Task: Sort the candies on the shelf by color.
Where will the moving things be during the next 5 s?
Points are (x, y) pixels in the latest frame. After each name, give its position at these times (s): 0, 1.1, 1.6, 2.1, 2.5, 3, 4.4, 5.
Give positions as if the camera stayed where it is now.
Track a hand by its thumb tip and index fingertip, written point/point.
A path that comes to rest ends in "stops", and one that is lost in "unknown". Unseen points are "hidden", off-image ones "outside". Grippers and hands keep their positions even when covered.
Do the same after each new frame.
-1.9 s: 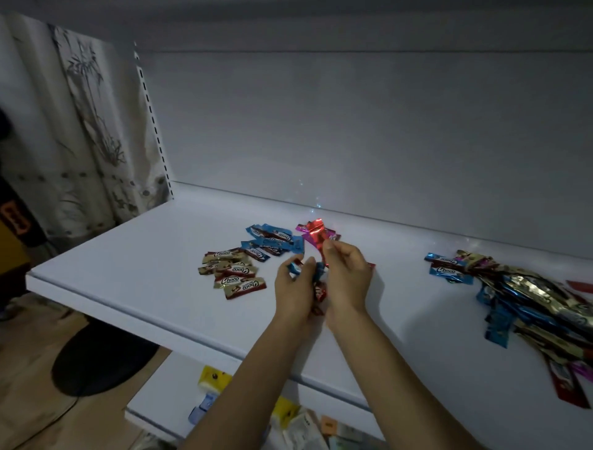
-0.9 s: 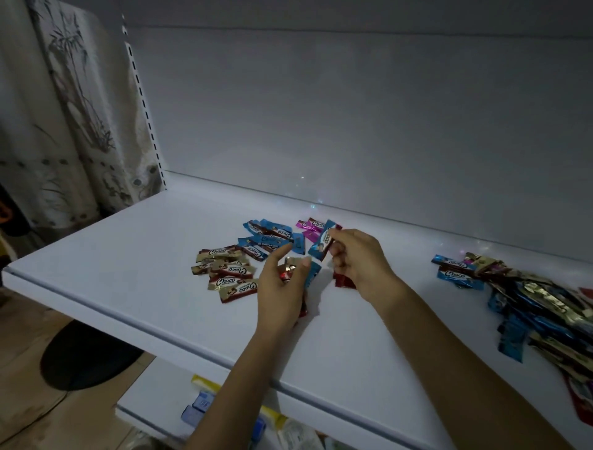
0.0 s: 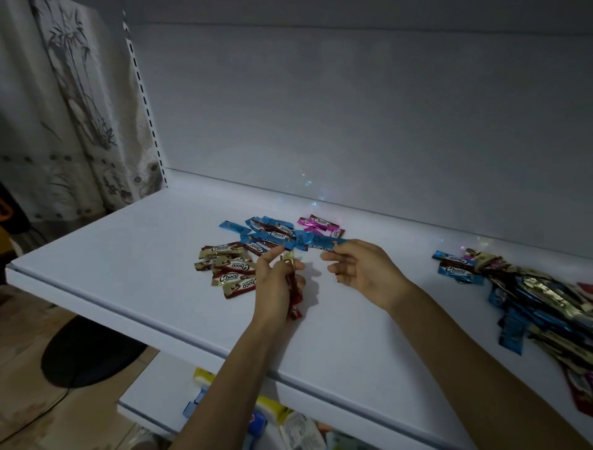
red candy packet: (295, 288) (364, 268) hidden hidden hidden hidden hidden hidden
gold candy packet: (289, 264) (309, 270) (331, 258) (242, 262) hidden hidden hidden hidden
red candy packet: (295, 309) (301, 321) (299, 324) (225, 301) (260, 294) (376, 268) (395, 283) (395, 283)
left hand: (289, 265)/(288, 244) (313, 264)/(303, 238) (314, 253)/(313, 242) (169, 254)/(218, 238) (210, 245)/(256, 234) (361, 263)/(360, 255) (570, 340)/(556, 315) (547, 292)/(547, 294)
right hand: (333, 247)/(328, 247) (364, 251)/(370, 262) (336, 241)/(335, 249) (250, 252)/(258, 254) (261, 289)/(275, 306) (376, 269)/(391, 278) outside outside/(586, 337)

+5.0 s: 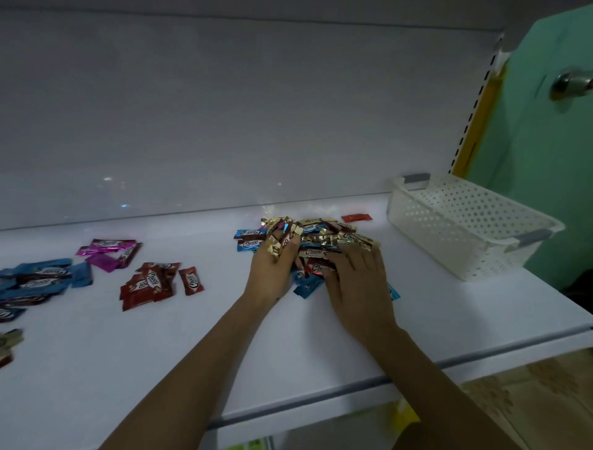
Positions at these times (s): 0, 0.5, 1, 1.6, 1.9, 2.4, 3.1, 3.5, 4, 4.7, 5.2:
gold candy packet: hidden (166, 295) (46, 320) (15, 311) (1, 307) outside hidden hidden hidden hidden hidden
gold candy packet: (274, 247) (148, 308) outside outside outside outside outside outside outside outside hidden
left hand: (296, 238)/(300, 239) (181, 294)/(176, 285) (27, 324)/(27, 316) outside outside outside outside outside outside outside outside
right hand: (330, 268)/(332, 260) (181, 281)/(177, 292) (68, 311)/(65, 303) (1, 325)/outside (17, 295)/(1, 296) outside outside outside outside/(29, 264) outside outside

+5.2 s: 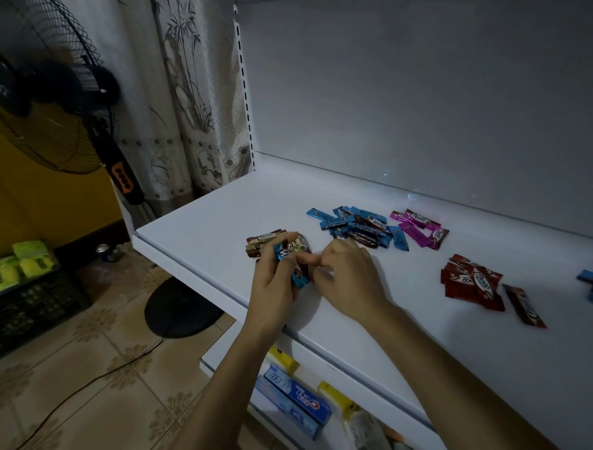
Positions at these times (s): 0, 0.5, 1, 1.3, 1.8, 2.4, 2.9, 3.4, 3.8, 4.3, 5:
blue candy packet: (283, 253) (292, 253) (357, 225) hidden hidden hidden hidden hidden hidden hidden hidden
blue candy packet: (298, 278) (313, 278) (282, 297) (290, 284) (324, 237) (368, 247) hidden hidden hidden hidden hidden
left hand: (288, 253)/(301, 236) (299, 252)/(282, 216) (247, 238)/(291, 224) (242, 233)/(285, 220) (296, 259)/(297, 244) (363, 306)/(357, 276) outside outside outside outside outside
right hand: (310, 264)/(305, 259) (308, 258)/(302, 244) (359, 234)/(357, 219) (293, 258)/(301, 262) (326, 244)/(325, 238) (389, 270)/(385, 249) outside outside outside outside outside

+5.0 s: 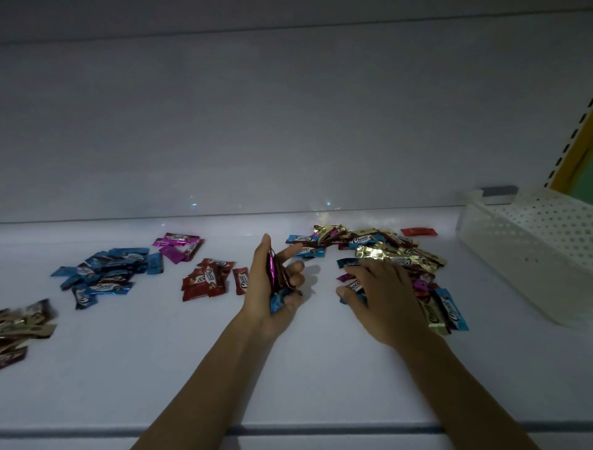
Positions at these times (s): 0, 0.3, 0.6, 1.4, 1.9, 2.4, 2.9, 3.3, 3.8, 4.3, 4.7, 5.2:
pink candy packet: (272, 269) (258, 269) (180, 273) (126, 263) (147, 247) hidden hidden hidden hidden hidden hidden hidden
gold candy packet: hidden hidden hidden (131, 286) (162, 250) (93, 322) (4, 343) (6, 353) hidden hidden hidden hidden
blue candy packet: (276, 302) (268, 316) (186, 333) hidden hidden hidden hidden (58, 324) (76, 318) (92, 313) (92, 313) (99, 303)
red candy packet: (284, 276) (248, 281) (209, 285) (87, 300) (67, 303) outside outside (10, 358) (49, 329) (35, 328) (39, 340) hidden
left hand: (270, 237)/(303, 245) (248, 244)/(298, 256) (174, 256)/(215, 267) (72, 278)/(112, 295) (52, 286)/(105, 313) outside/(45, 328) outside outside/(76, 287) (0, 329)/(69, 314) outside/(35, 302) (43, 319)/(58, 301) (44, 322)/(80, 325)
right hand: (341, 285)/(348, 267) (259, 281)/(261, 255) (179, 285)/(179, 275) (115, 272)/(113, 270) (156, 230)/(153, 234) (85, 324)/(79, 314) (36, 359)/(19, 335) (73, 331)/(69, 321) (110, 288)/(108, 281) (9, 378)/(62, 376) (121, 292)/(129, 288) (123, 302)/(119, 299)

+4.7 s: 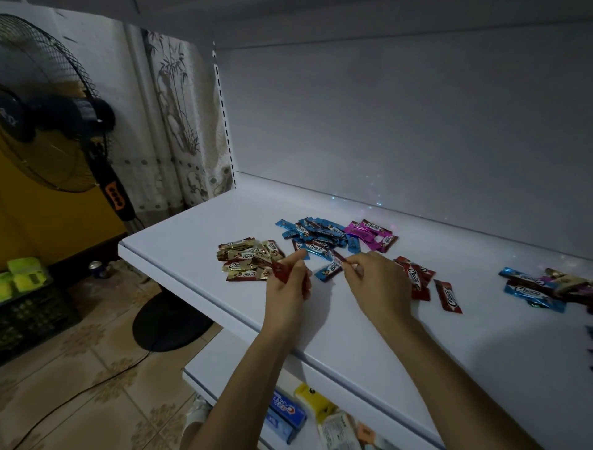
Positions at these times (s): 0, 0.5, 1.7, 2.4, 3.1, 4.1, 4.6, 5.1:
red candy packet: (282, 272) hidden (439, 294) stops
blue candy packet: hidden hidden hidden hidden outside (442, 244) (312, 254) (318, 252)
blue candy packet: hidden hidden hidden hidden hidden (474, 311) (350, 260) hidden
pink candy packet: hidden hidden hidden hidden hidden (452, 271) (322, 274) (323, 275)
left hand: (298, 260)/(307, 249) (300, 263)/(323, 276) (397, 316)/(392, 280) outside outside (444, 249)/(441, 243) (314, 254)/(309, 250) (317, 255)/(314, 245)
right hand: (344, 260)/(346, 259) (342, 269)/(335, 265) (464, 280)/(468, 275) outside outside (476, 301)/(468, 294) (354, 257)/(354, 255) (348, 232)/(338, 233)

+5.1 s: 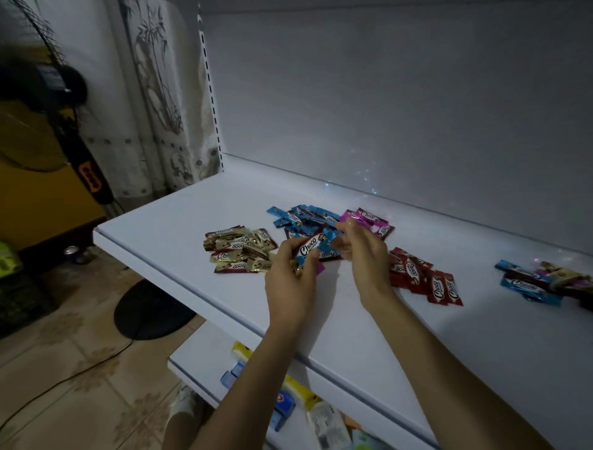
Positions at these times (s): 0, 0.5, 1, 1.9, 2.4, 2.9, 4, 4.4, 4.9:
blue candy packet: (314, 244) (333, 232) hidden hidden hidden hidden hidden hidden hidden
gold candy packet: (296, 266) (316, 259) (309, 260) (275, 264) hidden hidden hidden hidden hidden
gold candy packet: hidden hidden hidden hidden (266, 290) (297, 245) hidden hidden hidden
pink candy packet: (319, 268) (325, 277) (323, 274) (283, 269) (262, 266) (260, 263) (359, 219) (370, 226) hidden
left hand: (312, 247)/(310, 236) (325, 255)/(318, 256) (326, 254)/(318, 260) (253, 262)/(260, 244) (250, 249)/(261, 234) (266, 261)/(247, 239) (340, 288)/(331, 262) (335, 289)/(328, 254) (586, 388)/(578, 336)
right hand: (346, 222)/(336, 223) (342, 235)/(344, 233) (318, 236)/(311, 245) (291, 264)/(275, 255) (264, 300)/(263, 293) (306, 256)/(309, 252) (367, 220)/(356, 217) (394, 242)/(384, 240) outside

